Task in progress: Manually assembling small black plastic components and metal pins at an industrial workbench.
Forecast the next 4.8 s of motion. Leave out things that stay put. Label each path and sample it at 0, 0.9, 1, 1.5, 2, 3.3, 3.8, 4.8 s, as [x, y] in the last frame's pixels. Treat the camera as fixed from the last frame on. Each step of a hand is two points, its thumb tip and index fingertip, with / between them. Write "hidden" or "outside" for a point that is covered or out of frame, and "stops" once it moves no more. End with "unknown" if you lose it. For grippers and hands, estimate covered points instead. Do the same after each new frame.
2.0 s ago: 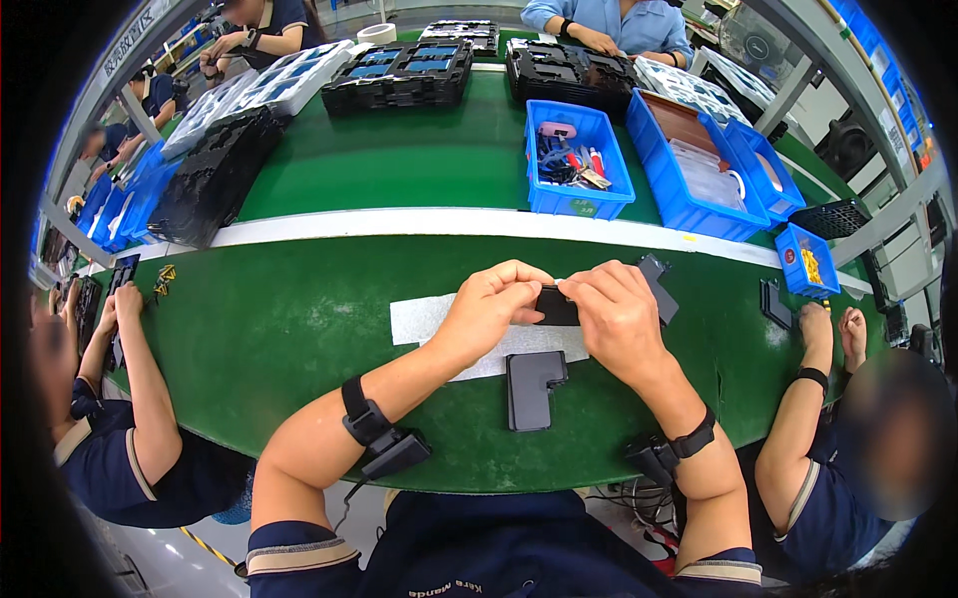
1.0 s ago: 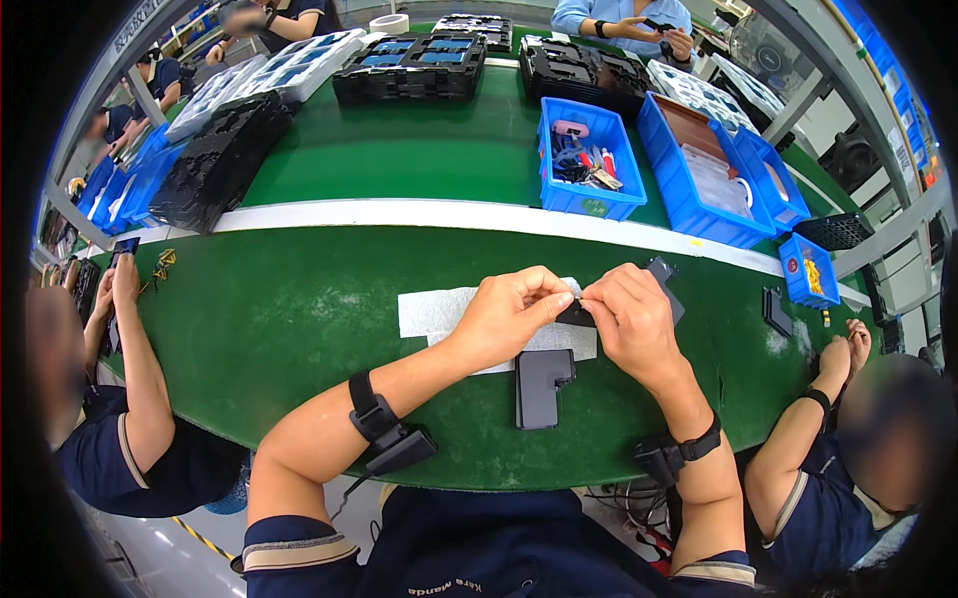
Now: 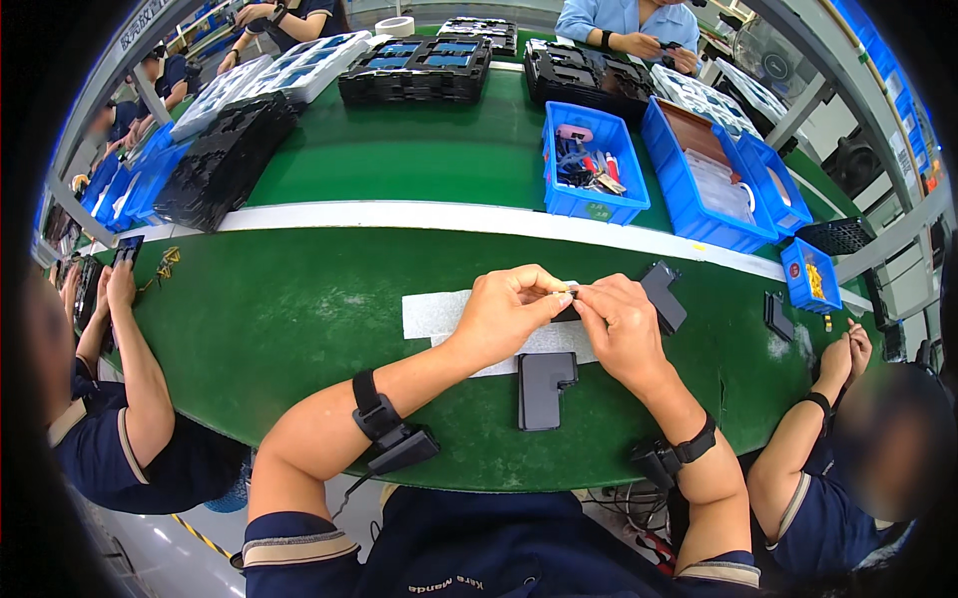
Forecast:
black L-shaped plastic part: [569, 309] [561, 302] [561, 301] [563, 326] [545, 390] [544, 382] stops
left hand: [566, 297]/[565, 297] [561, 301]/[563, 289] [561, 300]/[563, 288] [559, 289]/[566, 271] [567, 355]/[563, 348] [545, 325]/[540, 326] [539, 329]/[536, 329] [514, 325]/[512, 323]
right hand: [577, 305]/[578, 293] [579, 304]/[586, 299] [581, 302]/[587, 295] [600, 287]/[599, 277] [654, 281]/[670, 284] [624, 304]/[626, 268] [616, 314]/[611, 264] [606, 299]/[610, 271]

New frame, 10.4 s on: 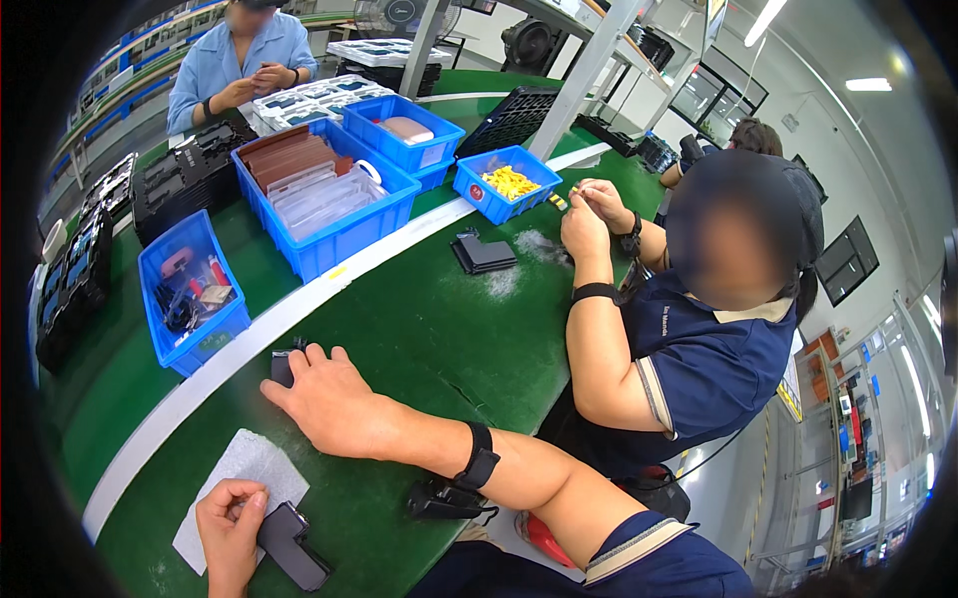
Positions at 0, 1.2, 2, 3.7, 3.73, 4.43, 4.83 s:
thick stack of black L-shaped parts: [484, 256] [484, 256] [484, 256] [484, 256] [484, 256] [471, 264] [432, 279]
left hand: [262, 498]/[261, 498] [260, 493]/[261, 492] [262, 494]/[263, 493] [273, 474]/[275, 471] [273, 474]/[275, 471] [271, 475]/[274, 470] [271, 472]/[271, 463]
right hand: [307, 409]/[281, 387] [305, 409]/[280, 387] [313, 408]/[279, 386] [491, 223]/[511, 210] [491, 228]/[509, 210] [478, 282]/[490, 269] [446, 301]/[453, 272]

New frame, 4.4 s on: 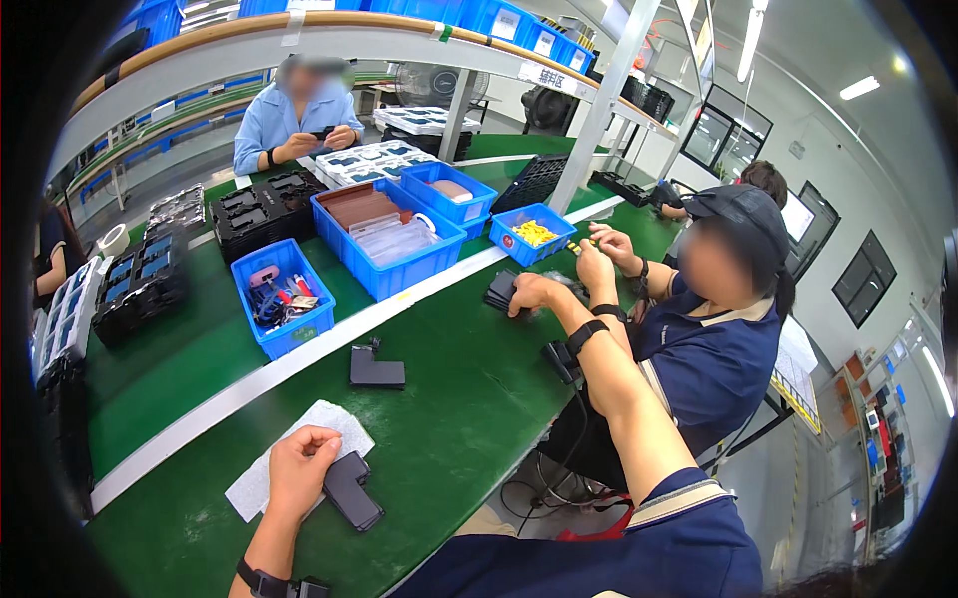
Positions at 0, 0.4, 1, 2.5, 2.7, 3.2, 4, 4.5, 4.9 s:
thick stack of black L-shaped parts: [504, 293] [477, 300] [360, 360] [366, 356] [378, 360] stops
black L-shaped plastic part: hidden hidden hidden [365, 349] [365, 346] [301, 429] [324, 425] stops
left hand: [336, 442]/[338, 440] [335, 442]/[335, 436] [335, 446]/[337, 443] [336, 441]/[339, 440] [331, 441]/[333, 438] [287, 417]/[279, 398] [308, 419]/[307, 412] stops
right hand: [510, 313]/[520, 304] [485, 325]/[490, 304] [374, 390]/[385, 350] [384, 377]/[377, 339] [384, 370]/[378, 341] [325, 437]/[313, 419] [321, 410]/[313, 403] [323, 398]/[316, 393] [321, 413]/[320, 406]

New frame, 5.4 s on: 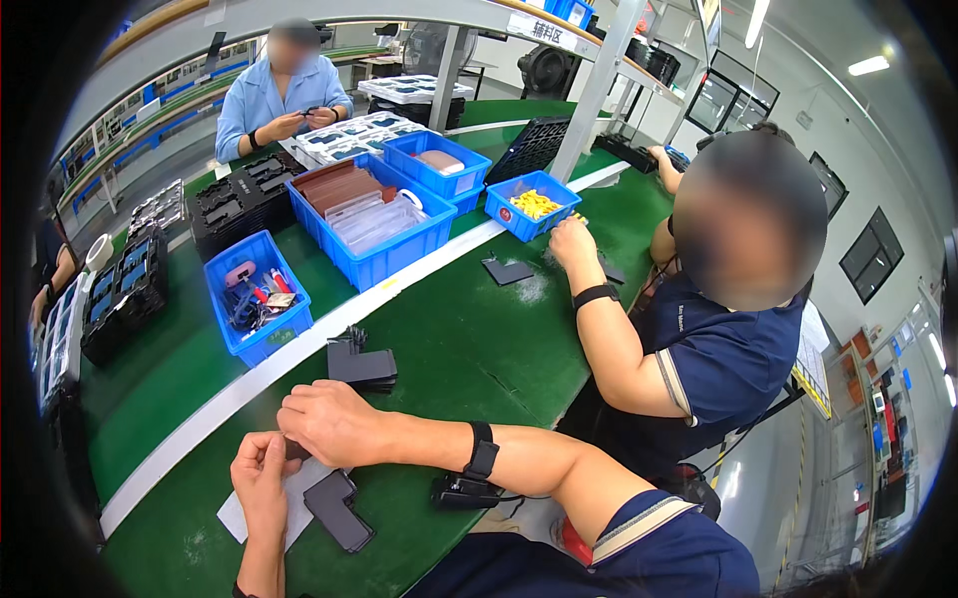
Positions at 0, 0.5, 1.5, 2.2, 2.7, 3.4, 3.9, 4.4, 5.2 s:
small stack of black L-shaped parts: hidden hidden hidden hidden hidden [352, 515] [325, 517] [162, 534] [161, 543]
black L-shaped plastic part: [296, 447] [301, 448] [290, 451] [297, 440] [292, 436] [347, 507] [319, 509] [160, 529] [158, 540]
left hand: [276, 434]/[283, 442] [280, 438]/[283, 436] [277, 440]/[278, 437] [295, 434]/[291, 422] [262, 423]/[252, 402] [367, 545]/[371, 480] [338, 539]/[334, 473] [180, 555]/[134, 491] [338, 403]/[297, 341]
right hand: [295, 436]/[304, 432] [297, 438]/[301, 430] [298, 444]/[298, 444] [305, 427]/[302, 419] [352, 296]/[334, 279] [293, 418]/[289, 406] [292, 412]/[290, 405] [291, 422]/[294, 416] [362, 384]/[317, 329]

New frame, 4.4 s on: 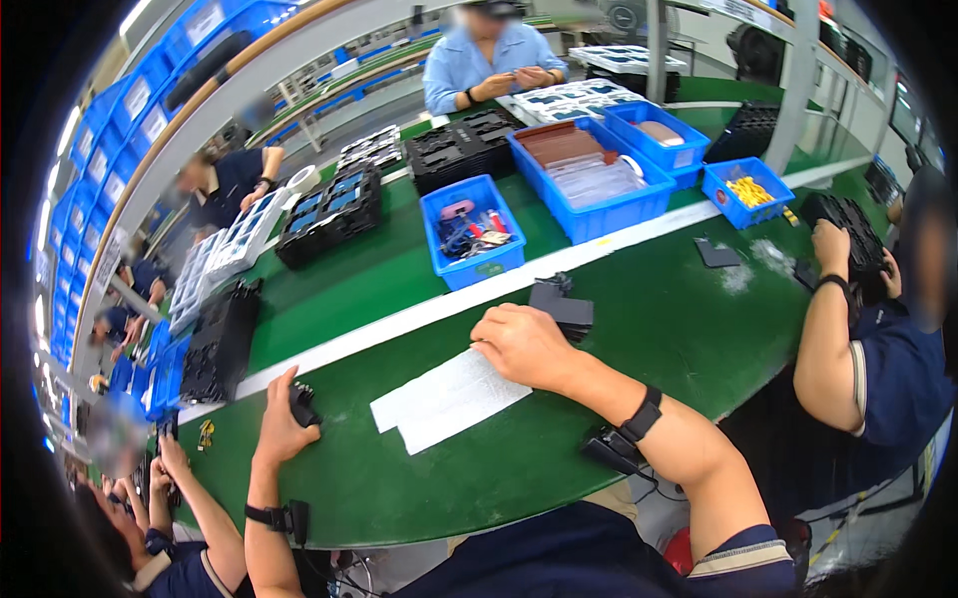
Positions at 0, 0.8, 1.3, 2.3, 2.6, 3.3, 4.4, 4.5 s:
black plastic tray: [846, 233] [846, 233] [661, 151] [307, 233] [257, 294] [256, 321] stops
left hand: [311, 428]/[294, 368] [527, 341]/[505, 278] [593, 213]/[549, 202] [321, 279]/[307, 277] [274, 308]/[255, 349] [405, 300]/[339, 280] [495, 356]/[497, 331] [494, 357]/[496, 332]
right hand: [478, 345]/[482, 341] [555, 331]/[526, 271] [568, 329]/[561, 310] [558, 333]/[538, 277] [563, 330]/[537, 278] [575, 324]/[530, 274] [555, 327]/[537, 279] [557, 327]/[536, 281]

